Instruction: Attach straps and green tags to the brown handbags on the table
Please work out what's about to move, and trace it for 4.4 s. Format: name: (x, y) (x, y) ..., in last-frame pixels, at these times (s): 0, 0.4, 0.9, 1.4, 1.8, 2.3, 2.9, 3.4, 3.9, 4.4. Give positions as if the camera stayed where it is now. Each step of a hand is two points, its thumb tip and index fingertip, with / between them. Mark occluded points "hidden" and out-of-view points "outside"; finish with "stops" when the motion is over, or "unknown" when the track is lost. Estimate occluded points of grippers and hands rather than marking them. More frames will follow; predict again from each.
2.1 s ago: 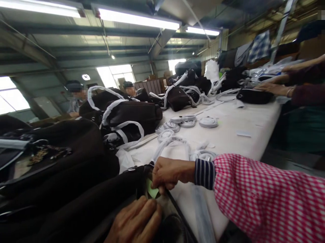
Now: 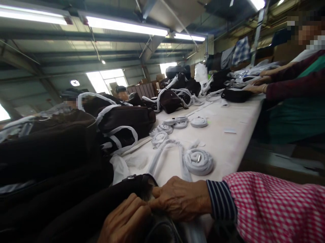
dark brown handbag: (104, 211) (101, 212) (104, 214) (104, 210) (107, 212) (141, 192) (117, 196) (125, 214) stops
coiled white-wrapped strap with clasp: (199, 161) (199, 161) (199, 161) (199, 161) (199, 161) (199, 161) (195, 163) (145, 190) (156, 183) (164, 175)
left hand: (145, 214)/(148, 223) (146, 199)/(149, 206) (149, 185)/(153, 181) (141, 180)/(148, 177) (139, 181)/(147, 177) (141, 187)/(151, 178) (143, 186)/(154, 177) (145, 171)/(147, 158) (155, 172)/(156, 158) (150, 166)/(152, 169)
right hand: (164, 211)/(157, 216) (176, 180)/(163, 177) (169, 155)/(165, 153) (149, 154)/(148, 153) (171, 143)/(170, 146) (212, 145)/(212, 146) (189, 145)/(190, 146) (164, 168)/(154, 152) (164, 168)/(161, 156) (168, 169)/(161, 158)

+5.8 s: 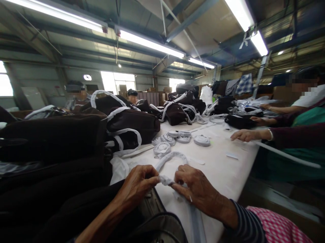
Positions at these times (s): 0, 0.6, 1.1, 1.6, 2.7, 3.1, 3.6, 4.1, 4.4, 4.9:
coiled white-wrapped strap with clasp: (177, 188) (178, 192) (182, 197) (181, 194) (181, 196) (182, 201) (181, 198) (175, 190) (179, 183) (180, 183)
left hand: (161, 179)/(158, 184) (160, 179)/(159, 186) (161, 179)/(159, 187) (162, 171)/(157, 177) (161, 173)/(160, 181) (161, 179)/(162, 188) (166, 181)/(164, 185) (162, 177)/(157, 186) stops
right hand: (173, 185)/(177, 189) (171, 189)/(176, 190) (162, 192)/(166, 190) (166, 190)/(169, 186) (160, 182)/(167, 189) (170, 197)/(174, 196) (169, 193)/(175, 195) (164, 191)/(169, 192) (170, 191)/(173, 200) (162, 186)/(167, 191)

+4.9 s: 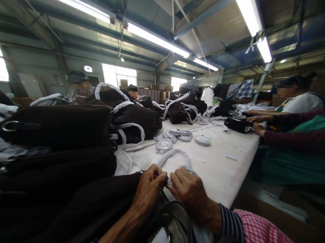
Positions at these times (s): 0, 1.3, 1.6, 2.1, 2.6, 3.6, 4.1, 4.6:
dark brown handbag: (117, 208) (117, 208) (117, 208) (117, 208) (117, 208) (117, 208) (118, 204) (113, 221)
coiled white-wrapped strap with clasp: (184, 178) (182, 182) (188, 186) (186, 184) (186, 184) (180, 186) (189, 187) (189, 182)
left hand: (167, 172)/(161, 179) (168, 173)/(163, 180) (168, 173)/(163, 179) (168, 171)/(162, 178) (168, 171)/(163, 178) (173, 174)/(165, 181) (159, 196)/(162, 201) (137, 203)/(150, 191)
right hand: (166, 179)/(171, 185) (177, 192)/(175, 185) (185, 178)/(177, 178) (184, 183)/(190, 190) (189, 185)/(198, 195) (167, 189)/(171, 184) (171, 184)/(174, 187) (163, 189)/(163, 188)

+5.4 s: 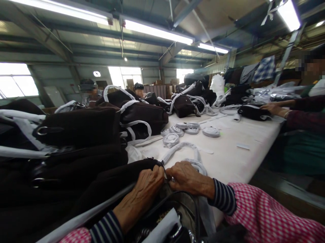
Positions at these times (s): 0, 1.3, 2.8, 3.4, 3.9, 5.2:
coiled white-wrapped strap with clasp: (196, 171) (190, 170) (188, 169) (188, 169) (182, 174) (179, 172)
left hand: (154, 181)/(161, 179) (152, 171)/(153, 176) (151, 173)/(157, 175) (151, 174)/(153, 181) (154, 173)/(153, 178) (160, 166)/(159, 164)
right hand: (170, 184)/(170, 178) (163, 176)/(164, 174) (161, 179)/(161, 174) (161, 178)/(162, 175) (162, 173)/(159, 169) (157, 151)/(160, 156)

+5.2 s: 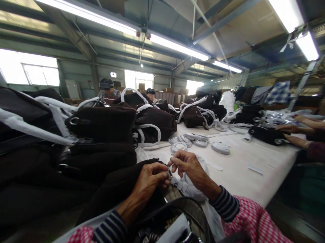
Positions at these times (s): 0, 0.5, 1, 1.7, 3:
coiled white-wrapped strap with clasp: (190, 184) (188, 185) (190, 184) (187, 188) (184, 187)
left hand: (172, 174)/(169, 171) (171, 173)/(169, 174) (171, 172)/(169, 175) (171, 172)/(170, 179) (171, 172)/(167, 181)
right hand: (171, 158)/(172, 164) (171, 161)/(172, 166) (171, 168)/(173, 174) (169, 169)/(172, 175) (167, 173)/(171, 175)

